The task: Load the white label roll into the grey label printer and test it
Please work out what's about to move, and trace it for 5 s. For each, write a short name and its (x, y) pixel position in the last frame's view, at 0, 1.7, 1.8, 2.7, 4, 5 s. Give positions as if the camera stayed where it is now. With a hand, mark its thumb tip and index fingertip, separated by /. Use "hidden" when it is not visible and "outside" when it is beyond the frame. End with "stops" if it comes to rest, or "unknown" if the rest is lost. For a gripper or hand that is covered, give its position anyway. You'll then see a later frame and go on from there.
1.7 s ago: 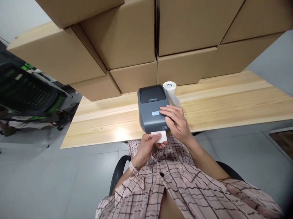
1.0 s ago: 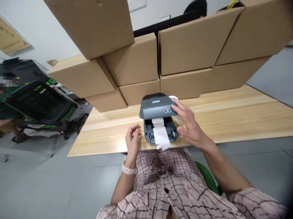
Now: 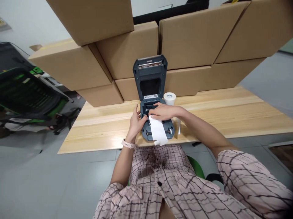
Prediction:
grey label printer: (154, 109) (155, 106) (155, 110) (154, 105) (154, 103) (155, 117)
large white label roll: (169, 99) hidden hidden (151, 113) (154, 113) (154, 113)
thin white paper roll with black core: (154, 117) (183, 116) stops
left hand: (146, 116)/(139, 104) (143, 117)/(139, 103) (143, 117)/(139, 103) (142, 116)/(140, 103) (152, 124)/(137, 113) (146, 127)/(133, 117)

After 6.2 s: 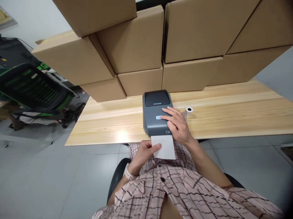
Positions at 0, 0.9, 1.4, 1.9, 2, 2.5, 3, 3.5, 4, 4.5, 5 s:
grey label printer: (157, 113) (159, 113) (159, 106) (156, 101) stops
large white label roll: (157, 109) (157, 109) (157, 109) (157, 109) (157, 109) (156, 108) (162, 103) (187, 89) (178, 98) stops
thin white paper roll with black core: (188, 112) (188, 112) (188, 112) (188, 112) (188, 112) (188, 112) (188, 112) (188, 112) (189, 112) (189, 112) (159, 113)
left hand: (162, 144)/(160, 151) (150, 132)/(142, 118) (134, 111)/(138, 99) (149, 112)/(146, 104) (148, 113)/(145, 104) stops
right hand: (169, 122)/(160, 118) (174, 128)/(175, 113) (175, 106)/(176, 81) (163, 52)/(169, 33) (161, 53)/(169, 33) (155, 110)/(149, 98) (169, 112)/(151, 95) (183, 95)/(183, 75) (174, 101)/(177, 86) (188, 117)/(184, 111) (160, 116)/(152, 112)

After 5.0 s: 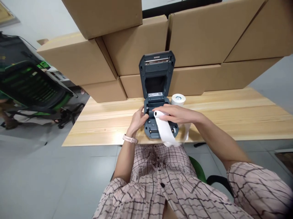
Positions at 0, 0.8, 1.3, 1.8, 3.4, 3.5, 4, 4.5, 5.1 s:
grey label printer: (158, 103) (158, 103) (158, 102) (159, 102) (160, 115) (159, 115) (160, 115) (160, 115) (162, 113)
left hand: (147, 116)/(147, 106) (149, 114)/(145, 106) (150, 113)/(146, 108) (151, 113)/(146, 108) (154, 123)/(144, 112) (154, 123)/(145, 112) (164, 140)/(167, 149) (158, 140)/(159, 152) (136, 118)/(141, 109)
right hand: (162, 118)/(153, 114) (160, 129)/(153, 123) (162, 134)/(153, 130) (160, 135)/(152, 130) (172, 129)/(164, 121) (172, 128)/(164, 121) (171, 127)/(164, 121) (166, 127)/(162, 120) (180, 121)/(176, 98)

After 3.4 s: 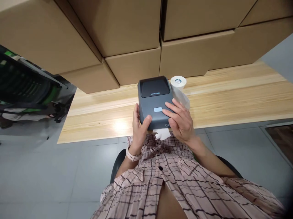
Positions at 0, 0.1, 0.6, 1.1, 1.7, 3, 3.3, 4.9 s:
grey label printer: (156, 104) (155, 104) (157, 104) (157, 104) (158, 102) (155, 89) (155, 90) (153, 87)
large white label roll: (178, 85) (178, 85) (178, 85) (178, 85) (178, 85) (178, 85) (178, 85) (154, 98)
thin white paper roll with black core: hidden hidden hidden hidden hidden (180, 98) (222, 92) (187, 106)
left hand: (150, 113)/(138, 101) (150, 114)/(140, 101) (162, 131)/(165, 139) (155, 131)/(157, 142) (128, 111)/(134, 98) (144, 104)/(140, 89) (144, 104)/(142, 90) (143, 104)/(135, 87)
right hand: (170, 118)/(161, 110) (170, 118)/(161, 111) (169, 117)/(161, 111) (163, 117)/(158, 110) (180, 111)/(175, 83) (183, 99)/(167, 94) (223, 92)/(212, 79) (160, 107)/(154, 95)

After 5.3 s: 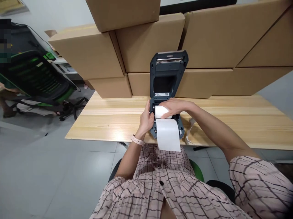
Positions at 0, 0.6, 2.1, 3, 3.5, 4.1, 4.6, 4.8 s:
grey label printer: (166, 102) (165, 102) (166, 100) (167, 114) stops
left hand: (153, 113)/(150, 98) (153, 113)/(153, 101) (162, 124)/(150, 112) (165, 134)/(147, 116) (158, 125)/(146, 114) (160, 125)/(155, 115) (170, 152)/(168, 153) (168, 151)/(166, 155)
right hand: (161, 118)/(162, 111) (161, 142)/(155, 128) (172, 139)/(163, 132) (183, 118)/(171, 112) (176, 126)/(186, 107) (176, 126)/(182, 110) (176, 125)/(183, 111) (174, 127)/(168, 121)

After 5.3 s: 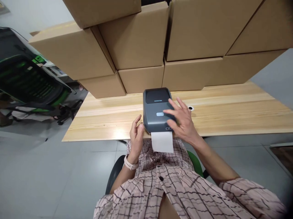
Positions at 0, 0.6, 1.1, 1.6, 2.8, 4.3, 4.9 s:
grey label printer: (158, 111) (159, 110) (158, 103) (158, 98) stops
large white label roll: (157, 106) (157, 106) (157, 106) (157, 106) (180, 88) (175, 95) (175, 95)
thin white paper roll with black core: (190, 109) (190, 109) (190, 109) (190, 109) (190, 109) (160, 112) (157, 111)
left hand: (142, 122)/(141, 116) (144, 125)/(142, 113) (140, 97)/(138, 88) (148, 111)/(146, 98) stops
right hand: (166, 120)/(162, 112) (179, 125)/(176, 108) (183, 68)/(168, 54) (160, 69)/(161, 60) (178, 90)/(180, 70) (163, 115)/(154, 111) (158, 123)/(150, 119)

